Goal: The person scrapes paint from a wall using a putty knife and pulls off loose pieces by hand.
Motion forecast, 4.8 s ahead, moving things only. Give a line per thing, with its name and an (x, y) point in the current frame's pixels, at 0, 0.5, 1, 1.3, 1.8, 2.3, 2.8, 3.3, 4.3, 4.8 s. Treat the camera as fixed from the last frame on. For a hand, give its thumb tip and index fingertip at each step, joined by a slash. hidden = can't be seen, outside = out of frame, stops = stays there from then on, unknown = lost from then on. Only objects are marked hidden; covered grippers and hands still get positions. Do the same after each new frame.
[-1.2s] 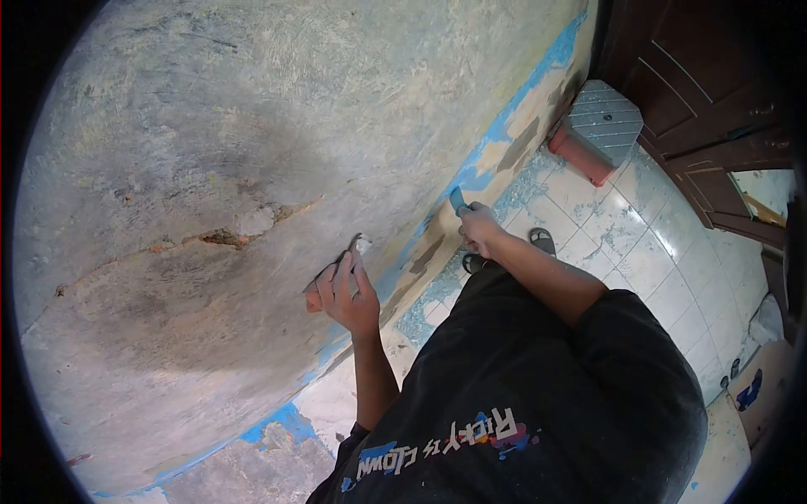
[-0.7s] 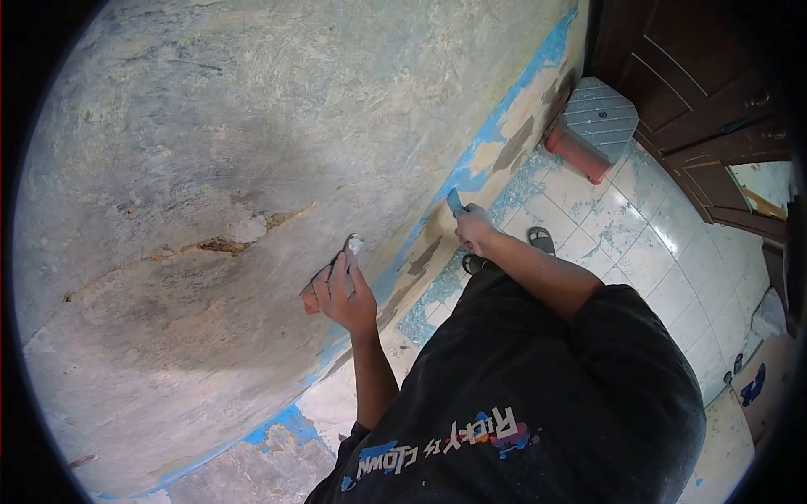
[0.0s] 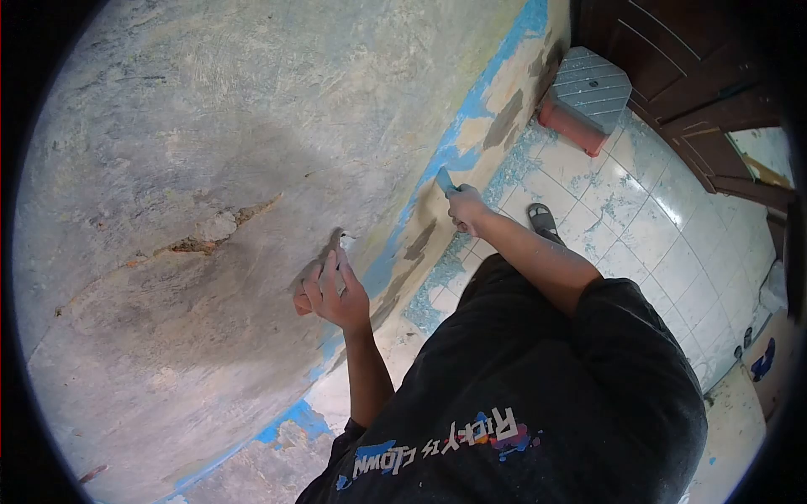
orange-handled metal scraper: (328, 266) (323, 276) (355, 269) (348, 265) (340, 248) (340, 246) (338, 245) (338, 245) (350, 240) (347, 236)
left hand: (340, 257)/(336, 253) (334, 264)/(329, 265) (355, 262)/(351, 258) (346, 258)/(343, 254) (341, 244)/(339, 244) (343, 240)/(340, 244) (339, 243)/(338, 243) (340, 241)/(337, 242) (349, 241)/(351, 241) (346, 235)/(348, 235)
right hand: (448, 191)/(448, 197) (450, 187)/(451, 187) (466, 197)/(466, 199) (462, 195)/(462, 198) (455, 192)/(458, 193) (451, 197)/(454, 199) (452, 194)/(455, 196) (452, 195)/(455, 198) (446, 200)/(449, 201) (445, 198)/(448, 201)

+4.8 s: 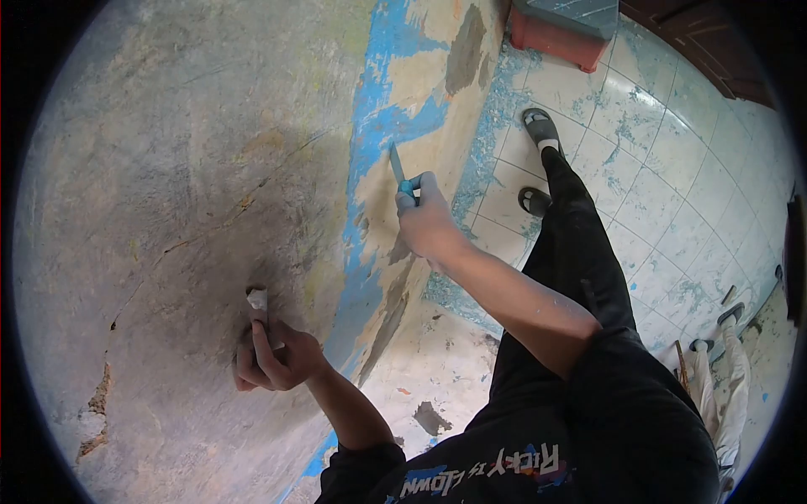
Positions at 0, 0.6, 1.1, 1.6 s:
right hand: (398, 195)/(405, 196) (405, 186)/(414, 184) (410, 186)/(417, 186) (412, 184)/(419, 185)

